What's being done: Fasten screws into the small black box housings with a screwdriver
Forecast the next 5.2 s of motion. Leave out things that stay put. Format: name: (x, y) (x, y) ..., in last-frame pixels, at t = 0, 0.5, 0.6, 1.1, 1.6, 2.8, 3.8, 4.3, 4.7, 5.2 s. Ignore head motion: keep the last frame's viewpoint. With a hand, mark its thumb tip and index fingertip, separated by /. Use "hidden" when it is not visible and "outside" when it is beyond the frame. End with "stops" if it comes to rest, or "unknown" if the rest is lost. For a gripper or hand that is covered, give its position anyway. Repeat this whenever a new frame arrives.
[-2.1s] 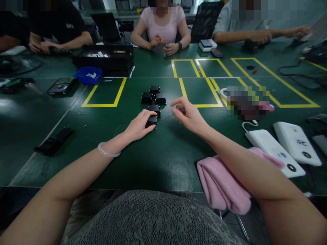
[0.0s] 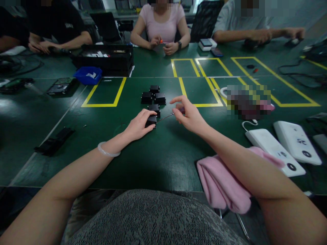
small screwdriver with thin metal shaft: (174, 114) (173, 114) (174, 114) (173, 114) (173, 114) (173, 114) (174, 115) (167, 109) (160, 107) (159, 108)
right hand: (172, 110)/(171, 106) (172, 110)/(171, 108) (172, 111)/(171, 107) (171, 112)/(171, 108) (171, 111)/(171, 108) (170, 110)/(172, 111) (172, 110)/(177, 111) (161, 105)/(169, 106) (157, 101)/(160, 104) (158, 104)/(157, 105)

